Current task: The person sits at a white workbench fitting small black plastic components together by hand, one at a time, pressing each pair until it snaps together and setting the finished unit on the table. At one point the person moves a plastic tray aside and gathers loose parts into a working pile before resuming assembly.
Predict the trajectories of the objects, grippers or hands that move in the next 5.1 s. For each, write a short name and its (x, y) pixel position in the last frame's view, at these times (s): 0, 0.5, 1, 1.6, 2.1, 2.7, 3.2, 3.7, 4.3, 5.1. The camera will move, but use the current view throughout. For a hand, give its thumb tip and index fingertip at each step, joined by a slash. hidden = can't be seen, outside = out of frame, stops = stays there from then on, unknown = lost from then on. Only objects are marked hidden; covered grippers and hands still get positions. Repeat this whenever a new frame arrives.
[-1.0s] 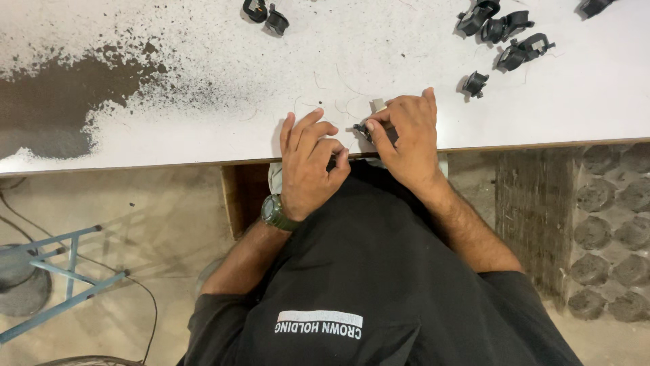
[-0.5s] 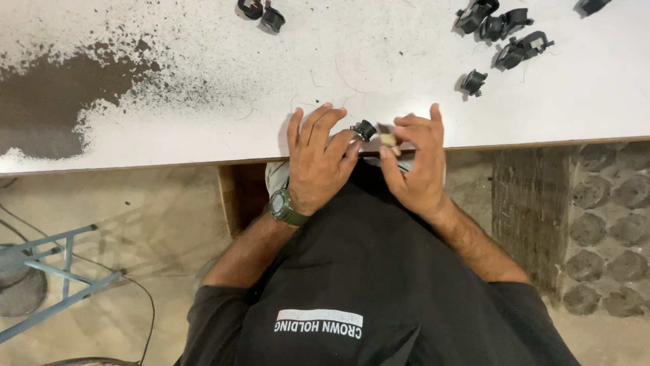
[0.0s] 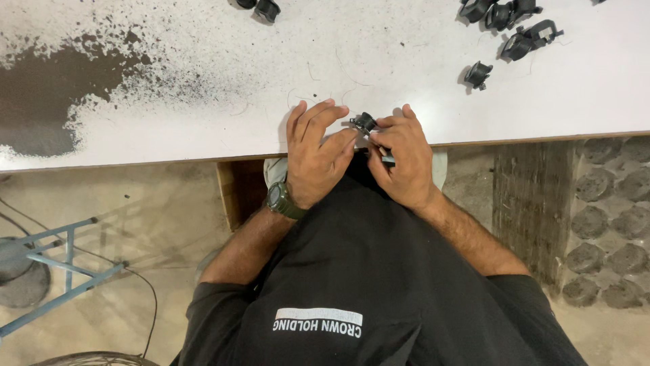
small knife with taped handle: (383, 155) (380, 153) (380, 160) (395, 122) hidden hidden hidden hidden (375, 148) (388, 150)
left hand: (350, 140)/(352, 134) (352, 135)/(352, 130) (348, 135)/(348, 132) (343, 135)/(343, 104) (339, 128)/(343, 124) (339, 139)/(339, 137) (337, 138)/(339, 134) (343, 136)/(342, 129) (352, 139)/(346, 135) (361, 134)/(355, 129)
right hand: (373, 145)/(375, 136) (371, 146)/(372, 137) (370, 147)/(369, 144) (387, 133)/(384, 123) (364, 138)/(368, 116) (357, 143)/(367, 122) (354, 145)/(364, 123) (356, 148)/(363, 126) (372, 150)/(379, 141) (384, 137)/(381, 133)

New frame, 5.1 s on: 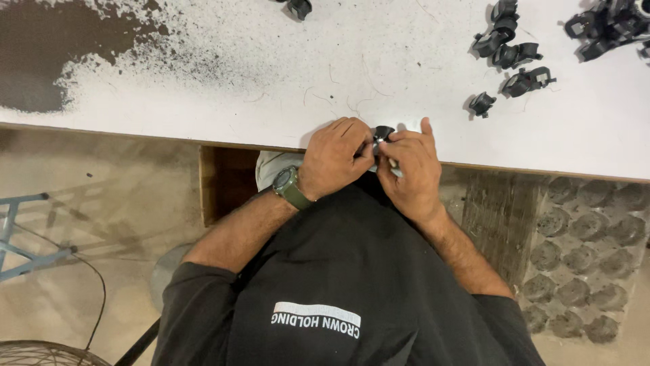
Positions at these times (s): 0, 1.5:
small black plastic component: (382, 134) (361, 133)
small knife with taped handle: (391, 163) (386, 124)
right hand: (387, 150)/(387, 145) (367, 148)/(377, 129)

